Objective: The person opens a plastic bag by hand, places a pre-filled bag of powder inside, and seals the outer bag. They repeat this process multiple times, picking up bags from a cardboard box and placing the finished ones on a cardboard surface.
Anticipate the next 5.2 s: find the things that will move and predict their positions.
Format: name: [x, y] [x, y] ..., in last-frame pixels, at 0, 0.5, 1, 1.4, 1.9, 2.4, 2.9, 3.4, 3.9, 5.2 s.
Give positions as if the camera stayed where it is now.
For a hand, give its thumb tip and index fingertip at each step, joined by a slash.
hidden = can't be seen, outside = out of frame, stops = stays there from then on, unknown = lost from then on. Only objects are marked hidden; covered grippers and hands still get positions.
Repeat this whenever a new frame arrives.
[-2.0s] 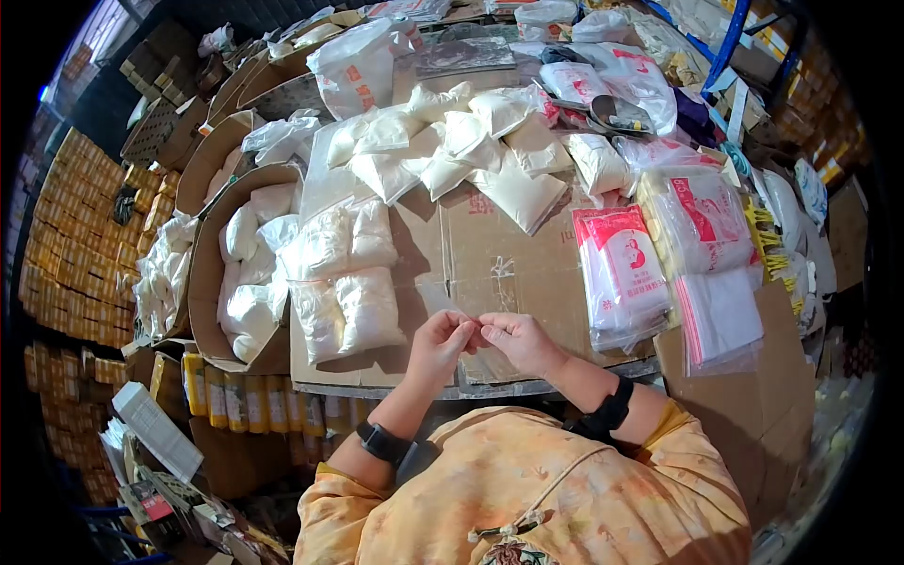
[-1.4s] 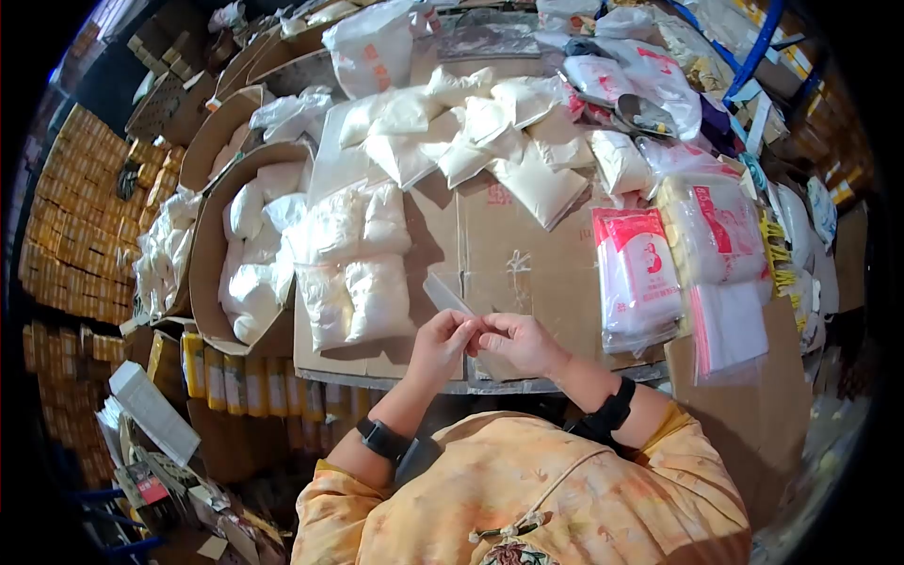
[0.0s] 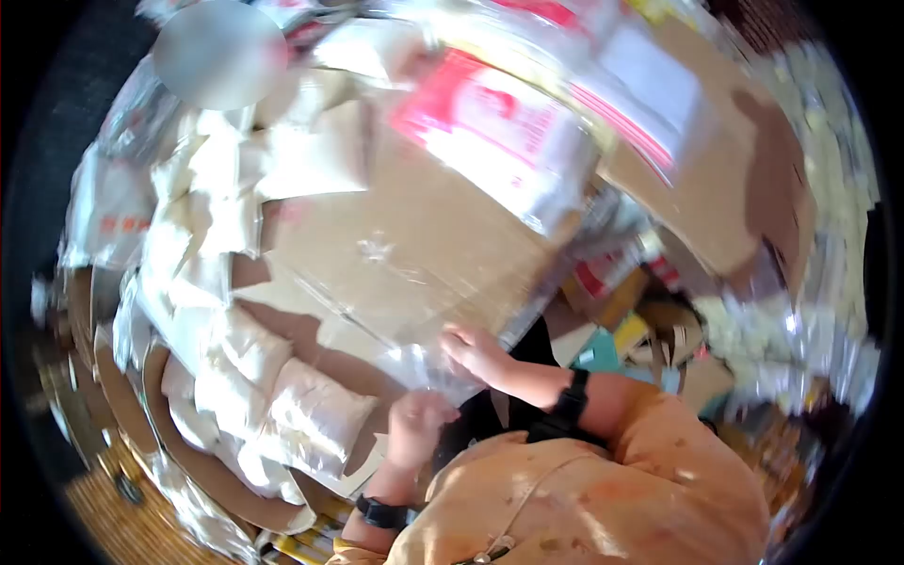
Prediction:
clear zip bag: [427, 370] [346, 402] [344, 429] [326, 419] [333, 392] [356, 345] [386, 289] [359, 285] [365, 283] [384, 289]
bag of white powder: [318, 153] [318, 153] [310, 169] [418, 285] [432, 286] [470, 342] [430, 305] [427, 325] [419, 320] [433, 341]
left hand: [437, 394]/[445, 411] [330, 437]/[328, 425] [343, 466]/[341, 453] [316, 451]/[314, 442] [316, 419]/[308, 411] [333, 349]/[319, 325] [389, 307]/[377, 291] [422, 296]/[415, 282] [406, 325]/[397, 321] [407, 352]/[409, 349]
right hand: [439, 340]/[443, 352] [361, 191]/[374, 196] [321, 170]/[328, 164] [399, 180]/[406, 170] [432, 272]/[432, 268] [499, 358]/[500, 330] [422, 281]/[432, 273] [419, 301]/[421, 299] [403, 269]/[411, 266] [435, 309]/[427, 314]

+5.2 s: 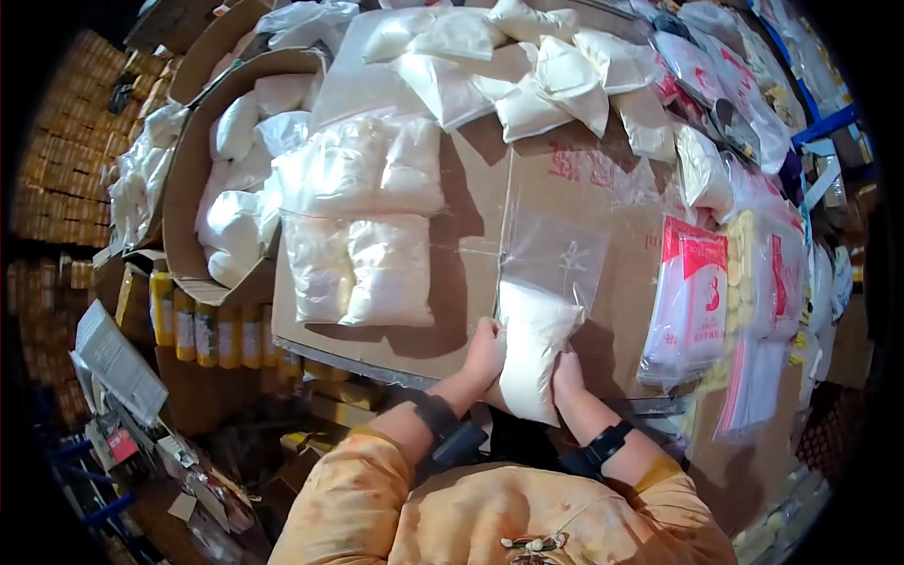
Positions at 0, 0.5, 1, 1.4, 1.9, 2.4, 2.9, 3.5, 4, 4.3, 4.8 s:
clear zip bag: [548, 282] [559, 422] [576, 350] [578, 346] [579, 355] [583, 357] [591, 370] [566, 347] [572, 353] [572, 354] [568, 363]
bag of white powder: [534, 350] [573, 391] [583, 351] [587, 347] [587, 358] [589, 363] [598, 377] [572, 349] [576, 359] [576, 360] [572, 368]
left hand: [503, 331]/[502, 330] [507, 394]/[520, 396] [518, 320]/[509, 323] [540, 381]/[553, 366] [520, 370]/[523, 368] [514, 364]/[522, 355] [515, 359]/[521, 354] [539, 355]/[548, 330] [529, 337]/[539, 333] [526, 328]/[532, 336] [531, 327]/[533, 330]
right hand: [558, 336]/[542, 329] [594, 387]/[576, 395] [633, 366]/[635, 355] [597, 375]/[597, 371] [616, 378]/[613, 376] [632, 359]/[634, 357] [656, 379]/[657, 380] [584, 361]/[593, 335] [610, 351]/[602, 343] [617, 346]/[607, 345] [595, 354]/[607, 323]

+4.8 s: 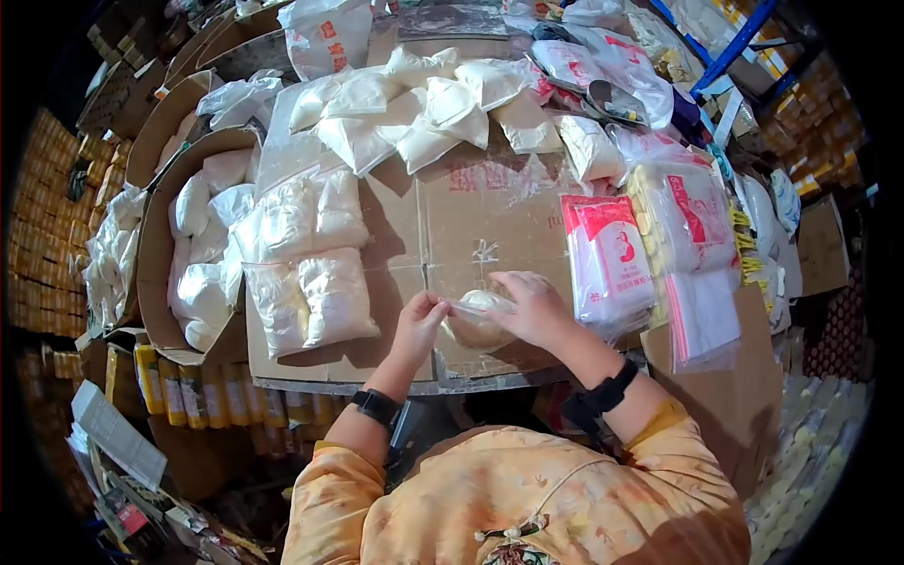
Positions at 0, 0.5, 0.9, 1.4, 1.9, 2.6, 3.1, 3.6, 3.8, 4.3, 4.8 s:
clear zip bag: [479, 322] [470, 324] [480, 323] [494, 322] [498, 332] [491, 328] [463, 323] [481, 321] [477, 322] [394, 316] [313, 292]
bag of white powder: [479, 322] [471, 330] [480, 325] [495, 324] [502, 339] [489, 326] [461, 322] [476, 320] [473, 321] [392, 322] [312, 298]
left hand: [444, 304]/[446, 306] [451, 306]/[451, 306] [451, 303]/[450, 305] [446, 305]/[444, 307] [513, 329]/[508, 323] [435, 329]/[439, 322] [449, 319]/[451, 303] [434, 330]/[430, 326] [421, 333]/[425, 298] [377, 345]/[378, 314] [297, 319]/[281, 285]
right hand: [494, 306]/[497, 279] [458, 308]/[464, 305] [487, 310]/[492, 306] [549, 316]/[552, 314] [529, 326]/[530, 324] [557, 317]/[554, 319] [475, 328]/[473, 313] [562, 318]/[562, 316] [520, 329]/[517, 301] [416, 346]/[419, 323] [361, 312]/[363, 297]

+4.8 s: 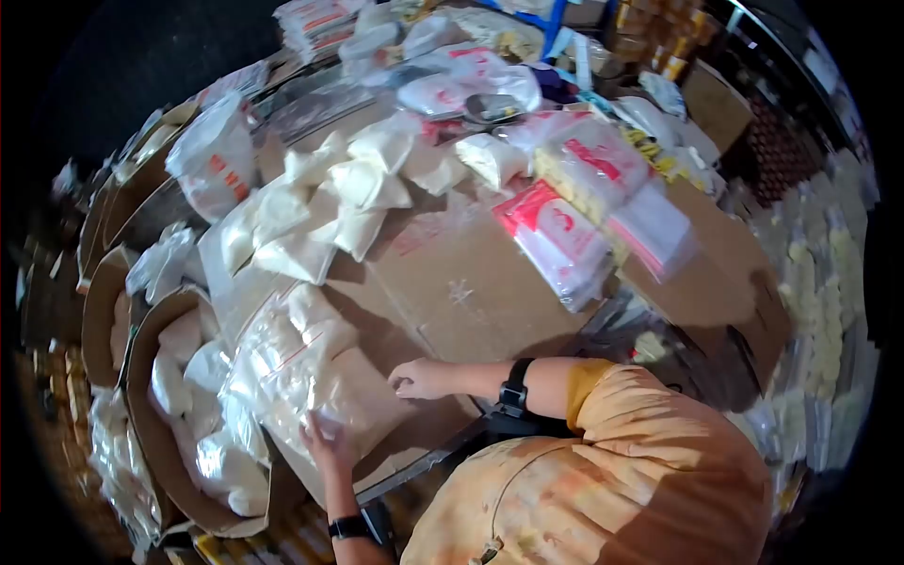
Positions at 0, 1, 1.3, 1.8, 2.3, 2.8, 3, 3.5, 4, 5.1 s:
clear zip bag: [651, 230] [680, 212] [664, 191] [605, 259] [596, 257] [599, 275] [600, 286] [531, 293] [432, 352] [425, 362]
left hand: [339, 434]/[308, 413] [492, 340]/[492, 319] [599, 281]/[592, 271] [553, 289]/[552, 293] [554, 294]/[556, 297] [559, 308]/[559, 312] [552, 310]/[556, 318] [501, 321]/[509, 334] [407, 381]/[399, 378] [396, 395]/[388, 385]
right hand: [398, 392]/[390, 380] [670, 230]/[670, 232] [633, 229]/[633, 231] [573, 292]/[558, 281] [568, 293]/[547, 286] [562, 311]/[559, 315] [565, 317]/[560, 319] [506, 289]/[510, 300] [502, 181]/[499, 187] [497, 265]/[511, 272]

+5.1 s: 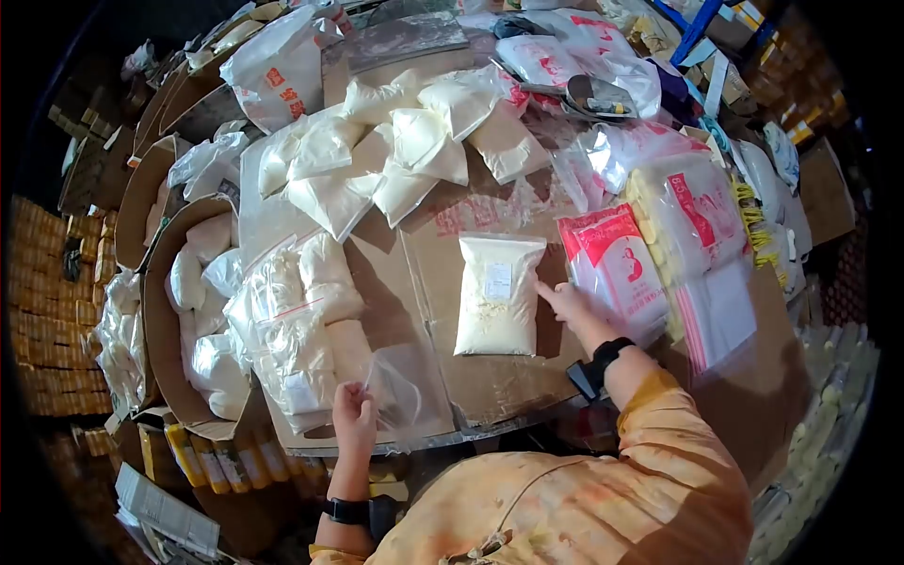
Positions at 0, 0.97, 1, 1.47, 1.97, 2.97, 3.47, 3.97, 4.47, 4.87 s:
clear zip bag: [400, 391] [457, 330] [459, 331] [471, 333] [464, 311] [480, 302] [490, 313] [460, 306] [470, 302] [460, 332]
labeled bag of white powder: [499, 295] [548, 383] [549, 384] [504, 368] [487, 370] [501, 379] [502, 382] [476, 361] [488, 358] [476, 376]
left hand: [366, 399]/[362, 388] [461, 337]/[452, 335] [465, 337]/[454, 336] [463, 352]/[455, 344] [513, 343]/[511, 337] [473, 357]/[468, 357] [474, 376]/[471, 372] [456, 367]/[453, 363] [451, 362]/[449, 359] [458, 392]/[453, 383]
right hand: [538, 288]/[551, 300] [554, 396]/[547, 382] [549, 398]/[543, 385] [505, 344]/[515, 335] [502, 354]/[498, 350] [520, 352]/[524, 346] [526, 354]/[527, 350] [504, 343]/[505, 341] [512, 348]/[509, 339] [500, 344]/[488, 347]

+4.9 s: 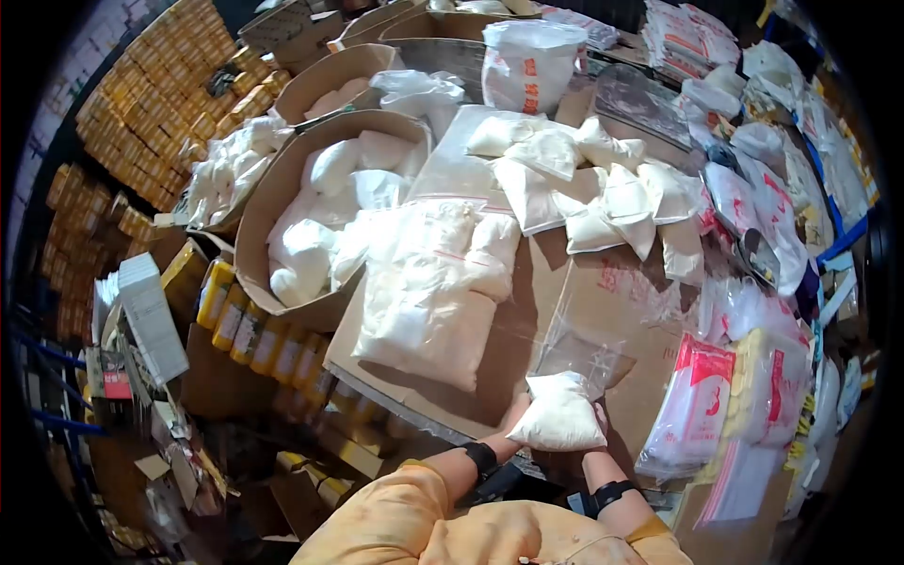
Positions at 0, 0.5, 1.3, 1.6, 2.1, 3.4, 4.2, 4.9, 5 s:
clear zip bag: [572, 370] [567, 382] [573, 381] [579, 372] [592, 415] [567, 449] [577, 454] [593, 442] [591, 437]
labeled bag of white powder: [558, 414] [557, 415] [559, 419] [560, 410] [598, 406] [568, 448] [578, 449] [595, 438] [593, 435]
left hand: [542, 415]/[540, 407] [542, 401]/[554, 403] [539, 407]/[537, 407] [549, 399]/[552, 390] [558, 418]/[555, 422] [537, 440]/[537, 429] [554, 434]/[546, 445] [562, 461]/[572, 448] [556, 457]/[562, 449]
right hand: [590, 401]/[578, 398] [577, 398]/[565, 396] [569, 425]/[575, 418] [569, 416]/[563, 405] [608, 418]/[608, 408] [587, 445]/[594, 442] [596, 475]/[590, 489] [606, 474]/[607, 471] [602, 473]/[604, 471]

